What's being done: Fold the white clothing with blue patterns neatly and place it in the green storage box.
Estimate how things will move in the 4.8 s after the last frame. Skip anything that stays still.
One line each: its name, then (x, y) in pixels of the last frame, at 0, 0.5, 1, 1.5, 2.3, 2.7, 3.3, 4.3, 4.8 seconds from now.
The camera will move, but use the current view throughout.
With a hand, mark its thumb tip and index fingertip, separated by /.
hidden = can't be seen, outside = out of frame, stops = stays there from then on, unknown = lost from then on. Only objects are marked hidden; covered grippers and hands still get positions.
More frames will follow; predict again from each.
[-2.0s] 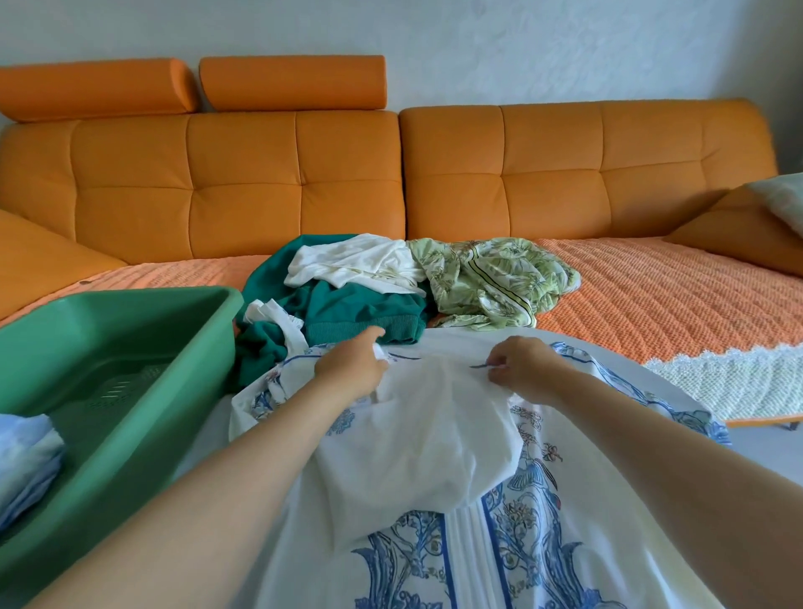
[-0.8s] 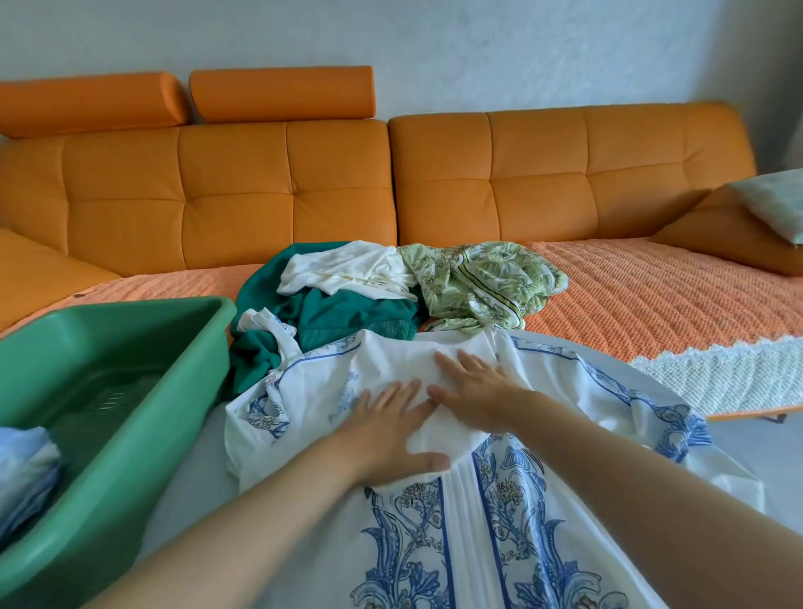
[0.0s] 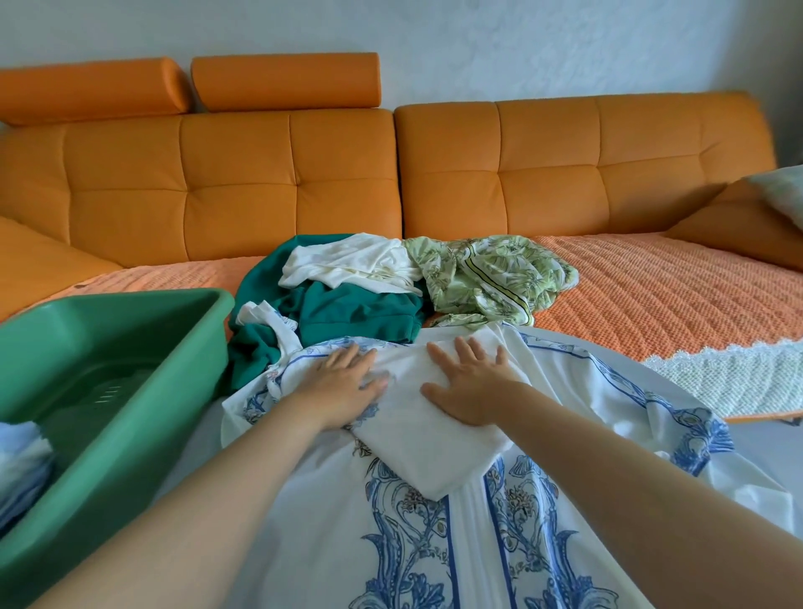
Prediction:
white jacket with blue floral patterns: (464, 477) (447, 503) (445, 513) (460, 513) (471, 511) (471, 512) (468, 504) (468, 504) (466, 512)
left hand: (385, 377)/(375, 345) (234, 416)/(269, 400) (238, 408)/(251, 394) (298, 408)/(284, 411) (367, 418)/(400, 412) (364, 439)/(401, 426) (335, 411)/(348, 414) (347, 422)/(374, 378) (321, 449)/(392, 405)
right hand: (423, 382)/(430, 341) (274, 429)/(270, 420) (290, 438)/(299, 437) (343, 459)/(345, 458) (447, 433)/(443, 413) (447, 391)/(503, 422) (495, 352)/(473, 341) (533, 414)/(551, 365) (521, 396)/(495, 391)

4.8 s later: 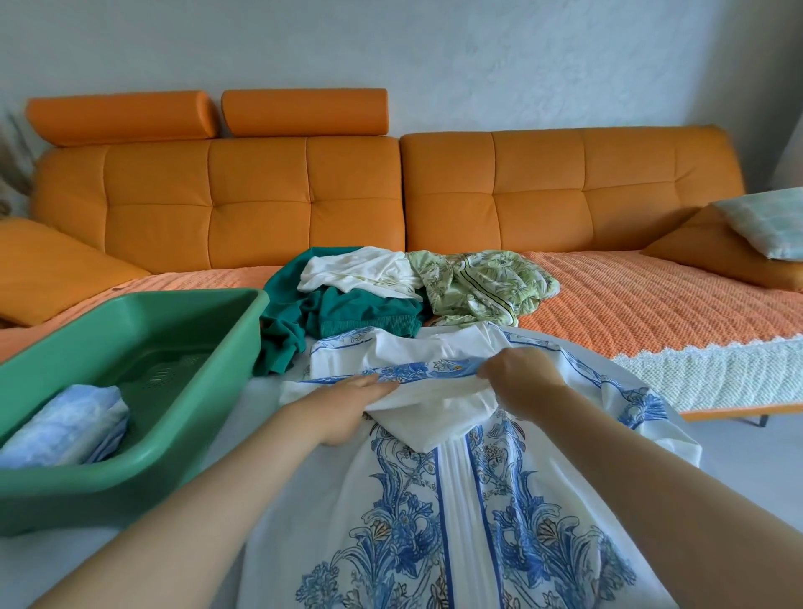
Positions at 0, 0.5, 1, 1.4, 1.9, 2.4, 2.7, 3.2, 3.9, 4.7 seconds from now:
white jacket with blue floral patterns: (454, 462) (458, 470) (450, 458) (435, 448) (435, 451) (427, 450) (442, 448) (458, 454) (452, 462) (450, 463)
left hand: (341, 412)/(397, 380) (382, 453)/(381, 395) (286, 394)/(279, 387) (279, 366)/(292, 352) (281, 390)/(264, 364) (283, 411)/(274, 379) (325, 410)/(322, 376) (362, 405)/(350, 375) (485, 426)/(473, 383) (613, 440)/(609, 414)
right hand: (499, 373)/(479, 371) (463, 429)/(435, 391) (346, 360)/(317, 357) (333, 351)/(324, 346) (291, 379)/(304, 387) (302, 338)/(304, 344) (354, 364)/(352, 354) (407, 366)/(410, 367) (490, 415)/(486, 381) (647, 444)/(625, 442)

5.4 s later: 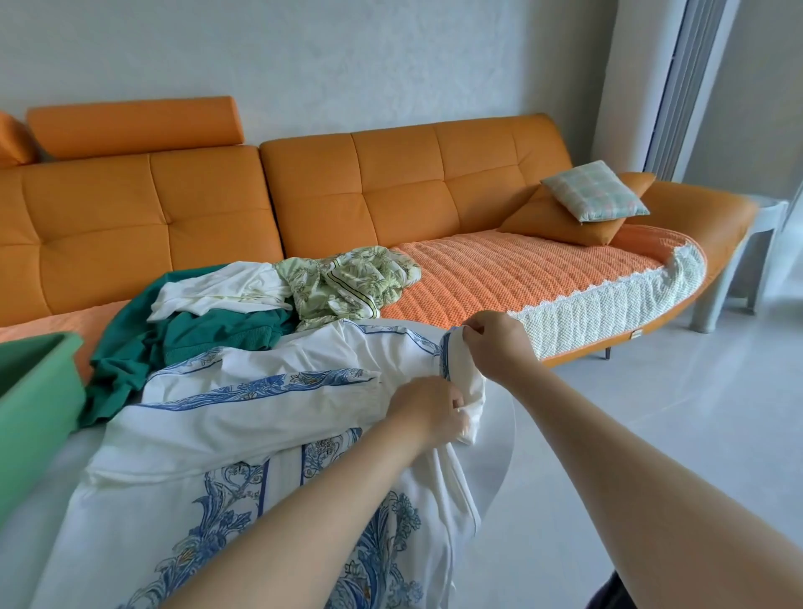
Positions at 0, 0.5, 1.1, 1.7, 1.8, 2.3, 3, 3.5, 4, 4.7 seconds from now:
white jacket with blue floral patterns: (289, 462) (288, 458) (295, 467) (298, 468) (296, 468) (299, 465) (294, 464) (297, 462) (295, 459) (320, 447)
left hand: (463, 409)/(444, 416) (293, 308)/(300, 324) (147, 420)/(182, 397) (178, 405)/(163, 411) (200, 414)/(191, 398) (211, 409)/(196, 377) (155, 414)/(165, 396) (148, 442)/(124, 443) (169, 385)/(179, 377) (202, 374)/(233, 372)
right hand: (474, 328)/(467, 337) (380, 321)/(379, 325) (318, 416)/(293, 374) (323, 413)/(282, 413) (285, 410)/(280, 404) (290, 405)/(305, 365) (267, 412)/(259, 380) (195, 450)/(185, 431) (227, 402)/(220, 388) (314, 359)/(314, 338)

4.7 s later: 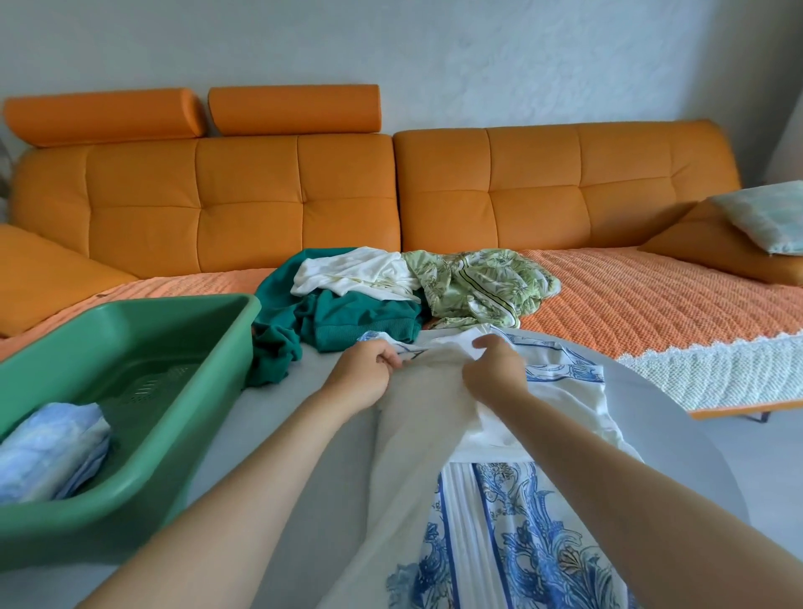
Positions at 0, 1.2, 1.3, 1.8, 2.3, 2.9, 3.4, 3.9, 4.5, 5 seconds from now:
white jacket with blue floral patterns: (483, 465) (495, 448) (494, 448) (495, 448) (495, 448) (438, 404) (437, 405) (435, 403) (429, 437) (436, 445)
left hand: (372, 361)/(401, 364) (422, 392)/(402, 336) (422, 397)/(399, 337) (423, 357)/(414, 331) (398, 361)/(385, 359) (345, 315)/(342, 307) (375, 340)/(360, 316) (381, 331)/(374, 302) (349, 459)/(328, 437) (356, 440)/(339, 440)
right hand: (481, 366)/(476, 342) (411, 336)/(415, 326) (407, 327)/(417, 335) (425, 319)/(414, 314) (447, 363)/(441, 330) (414, 313)/(406, 304) (386, 341)/(393, 311) (389, 336)/(401, 310) (375, 484)/(382, 445) (396, 460)/(394, 402)

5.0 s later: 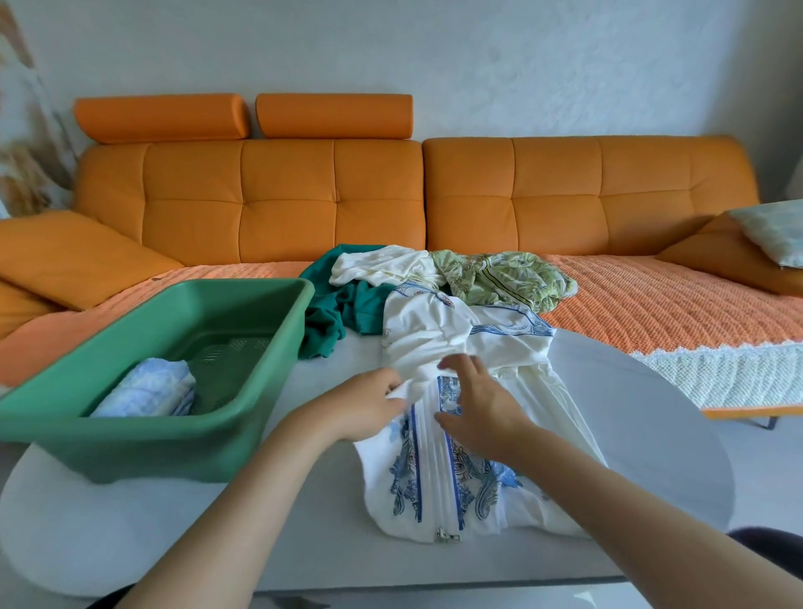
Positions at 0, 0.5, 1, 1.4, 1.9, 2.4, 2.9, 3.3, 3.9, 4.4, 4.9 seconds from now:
white jacket with blue floral patterns: (470, 404) (481, 405) (482, 407) (482, 403) (476, 403) (477, 404) (485, 407) (483, 415) (463, 398) (471, 397) (475, 393)
left hand: (405, 396)/(390, 397) (434, 402)/(444, 397) (381, 445)/(406, 430) (381, 442)/(385, 442) (415, 433)/(404, 453) (459, 485)/(464, 434) (451, 451)/(445, 404) (451, 355)/(458, 338) (442, 324)/(429, 302) (481, 350)/(464, 330) (496, 337)/(488, 324)
right hand: (436, 417)/(435, 369) (495, 438)/(474, 459) (433, 501)/(434, 462) (480, 453)/(465, 449) (435, 462)/(448, 471) (471, 524)/(474, 512) (469, 478)/(462, 426) (473, 366)/(470, 343) (451, 347)/(450, 334) (537, 328)/(529, 317) (525, 330)/(530, 337)

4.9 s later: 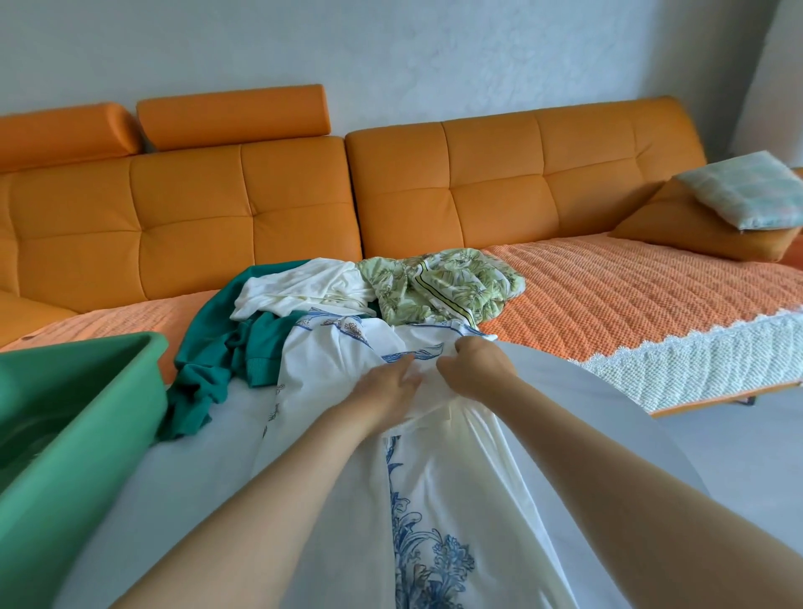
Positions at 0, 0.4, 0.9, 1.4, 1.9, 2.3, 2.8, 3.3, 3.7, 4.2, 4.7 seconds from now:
white jacket with blue floral patterns: (395, 452) (332, 464) (328, 450) (327, 441) (337, 443) (336, 443) (326, 474) (313, 515) (293, 545) (297, 525) (300, 513)
left hand: (417, 371)/(410, 353) (317, 324)/(319, 316) (292, 382)/(305, 356) (275, 372)/(279, 350) (327, 364)/(310, 340) (321, 363)/(313, 340) (309, 391)/(313, 373) outside/(368, 525) (261, 486)/(273, 480) (195, 556)/(234, 497) outside/(277, 504)
right hand: (450, 359)/(457, 368) (322, 368)/(312, 374) (348, 366)/(333, 316) (349, 353)/(352, 315) (348, 340)/(367, 318) (333, 358)/(336, 327) (328, 395)/(325, 395) (389, 524)/(409, 483) (313, 526)/(330, 493) outside/(300, 526) (313, 559)/(305, 507)

